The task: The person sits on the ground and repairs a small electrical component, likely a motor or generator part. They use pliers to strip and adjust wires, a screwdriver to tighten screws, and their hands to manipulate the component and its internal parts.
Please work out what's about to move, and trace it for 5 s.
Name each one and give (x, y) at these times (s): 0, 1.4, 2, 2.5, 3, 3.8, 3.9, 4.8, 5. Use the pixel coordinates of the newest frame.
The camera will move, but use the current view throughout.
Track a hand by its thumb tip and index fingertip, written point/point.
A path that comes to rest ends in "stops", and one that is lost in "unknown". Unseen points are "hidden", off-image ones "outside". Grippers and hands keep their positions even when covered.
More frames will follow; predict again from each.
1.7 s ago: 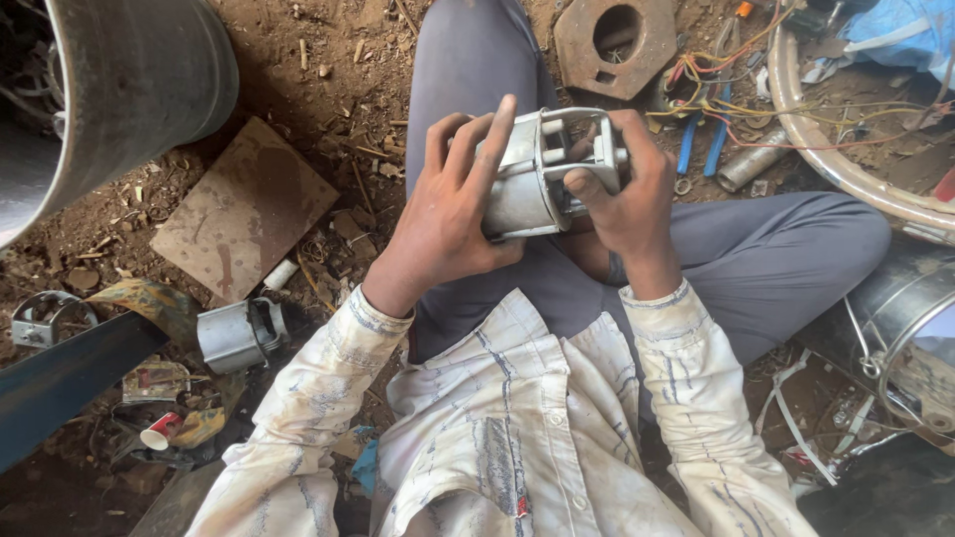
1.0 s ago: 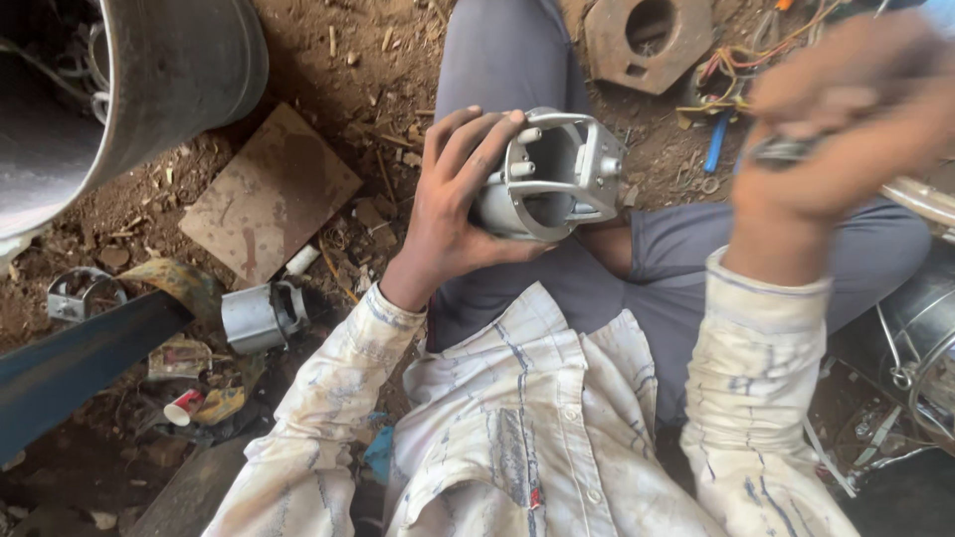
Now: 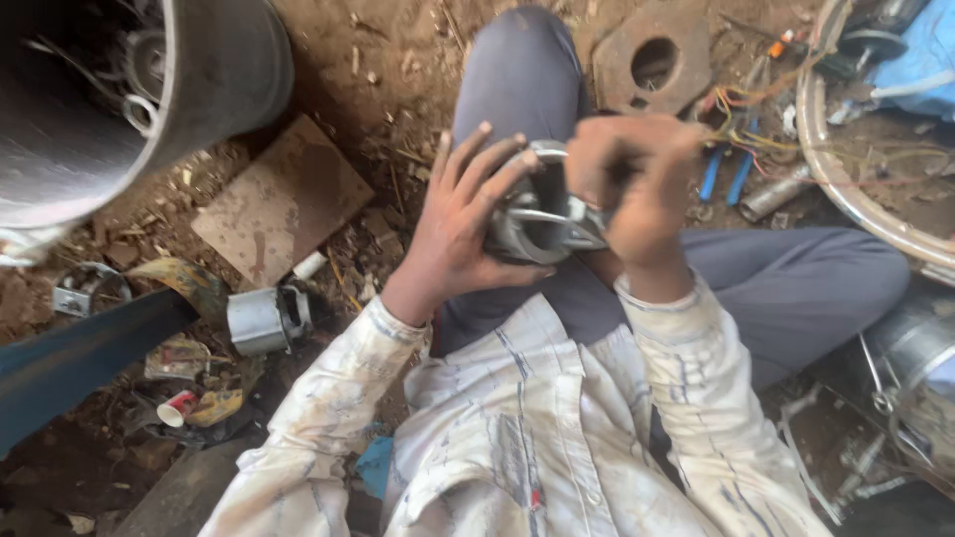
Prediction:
silver metal motor housing: (543, 206) (646, 21) hidden hidden (329, 21) stops
small black electrical component: hidden (721, 241) (697, 241) (701, 233) (693, 213) (724, 189) (714, 188) (679, 229) (681, 223)
left hand: (541, 270)/(526, 161) (631, 65)/(709, 37) unknown
right hand: (728, 133)/(613, 206) (786, 202)/(736, 212) (760, 196)/(716, 208) (758, 192)/(710, 206) (730, 209)/(711, 182) (749, 213)/(769, 180) (740, 212)/(750, 184) (687, 213)/(686, 200) (685, 220)/(689, 196)

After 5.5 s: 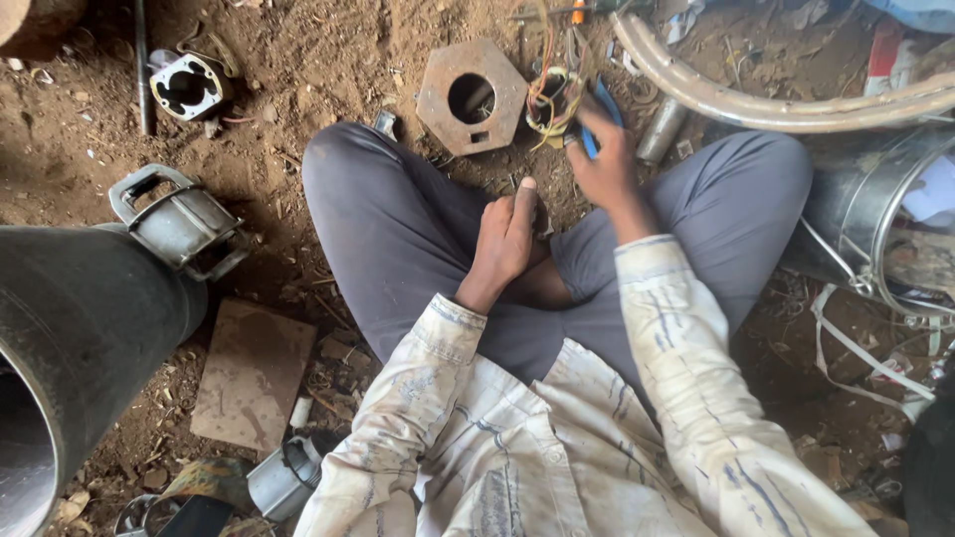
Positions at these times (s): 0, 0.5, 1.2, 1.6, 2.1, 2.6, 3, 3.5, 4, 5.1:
small black electrical component: (539, 221) (529, 214) (495, 203) (474, 191) (468, 193) (474, 192) (472, 186) (477, 189) (499, 186) (478, 190)
screwdriver with dark green handle: (585, 9) (584, 4) (724, 119) (554, 255) (540, 259) (541, 254) (542, 255) (542, 256) (547, 255) (550, 251)
left hand: (528, 181)/(535, 224) (517, 178)/(536, 215) (473, 173)/(511, 193) (435, 162)/(488, 182) (430, 167)/(492, 178) (439, 170)/(499, 190) (432, 165)/(496, 187) (444, 166)/(496, 193) (472, 160)/(512, 199) (437, 167)/(499, 188)
right hand: (564, 143)/(567, 95) (624, 28)/outside (726, 149)/(716, 126) (558, 277)/(567, 255) (547, 279)/(550, 252) (549, 279)/(552, 251) (549, 278)/(550, 251) (548, 278)/(550, 252) (559, 282)/(552, 265) (560, 267)/(561, 248)

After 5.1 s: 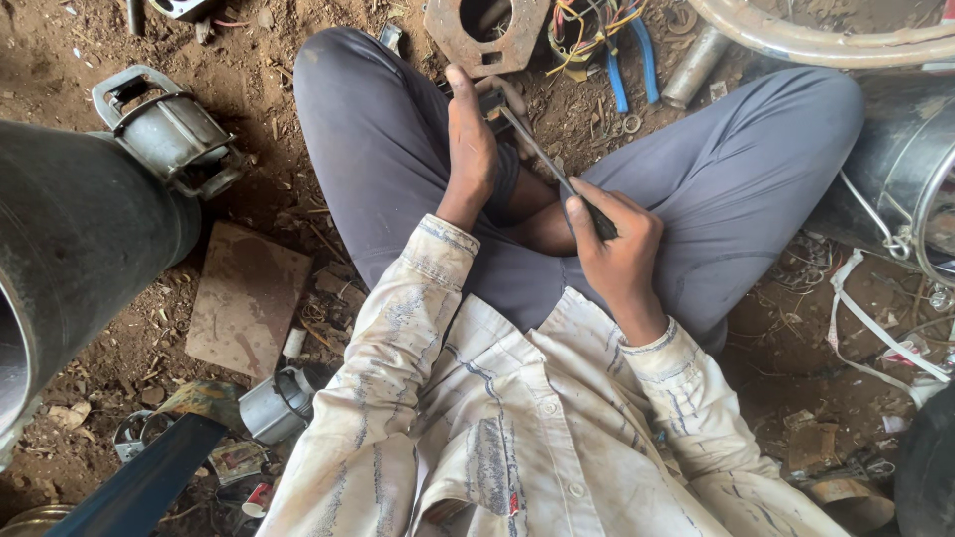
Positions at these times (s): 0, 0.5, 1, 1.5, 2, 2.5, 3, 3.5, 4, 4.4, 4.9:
small black electrical component: (491, 107) (510, 124) (496, 114) (501, 112) (534, 97) (537, 110) (526, 142) (485, 118) (491, 120) (506, 127) (540, 168)
screwdriver with dark green handle: (564, 179) (605, 149) (595, 166) (610, 147) (587, 97) (578, 85) (548, 90) (570, 187) (569, 192) (597, 187) (608, 156)
left hand: (447, 76)/(515, 109) (485, 79)/(523, 115) (454, 68)/(519, 108) (490, 88)/(514, 84) (534, 110)/(547, 77) (489, 84)/(542, 75) (489, 77)/(537, 116) (422, 78)/(503, 106) (434, 87)/(517, 121) (464, 87)/(527, 130) (543, 155)/(539, 113)
right hand: (574, 197)/(577, 177) (632, 158)/(632, 133) (612, 179)/(613, 158) (622, 178)/(619, 174) (552, 122)/(555, 118) (555, 116)/(553, 120) (549, 126)/(551, 110) (571, 206)/(585, 191) (574, 208)/(586, 188) (604, 198)/(613, 175) (646, 155)/(647, 139)

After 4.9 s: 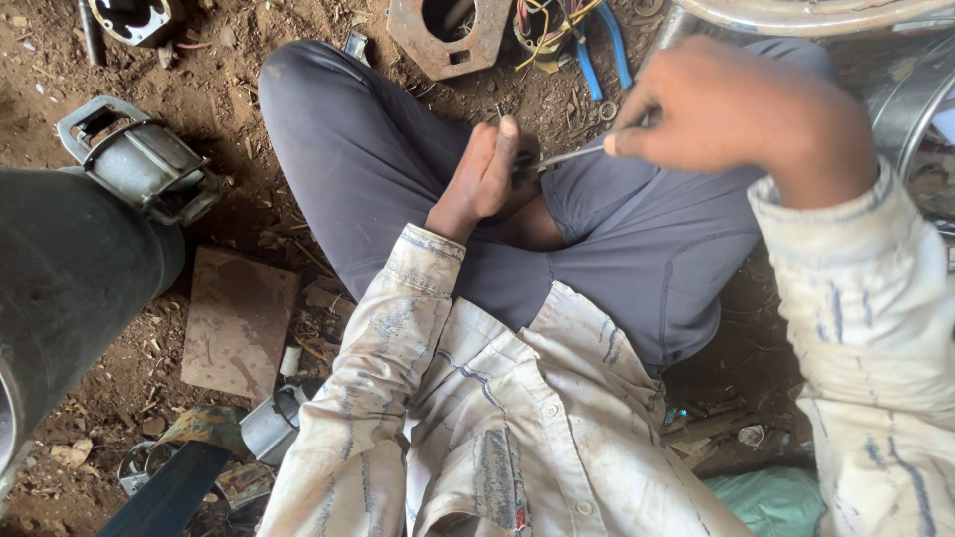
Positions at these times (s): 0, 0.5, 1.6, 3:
screwdriver with dark green handle: (589, 149) (565, 139) (616, 102) (616, 102)
left hand: (525, 154)/(514, 114) (509, 135)/(514, 129) (520, 153)/(514, 136) (505, 166)/(495, 129)
right hand: (623, 147)/(623, 130) (586, 130)/(582, 119) (532, 210)/(549, 184) (542, 213)/(544, 203)

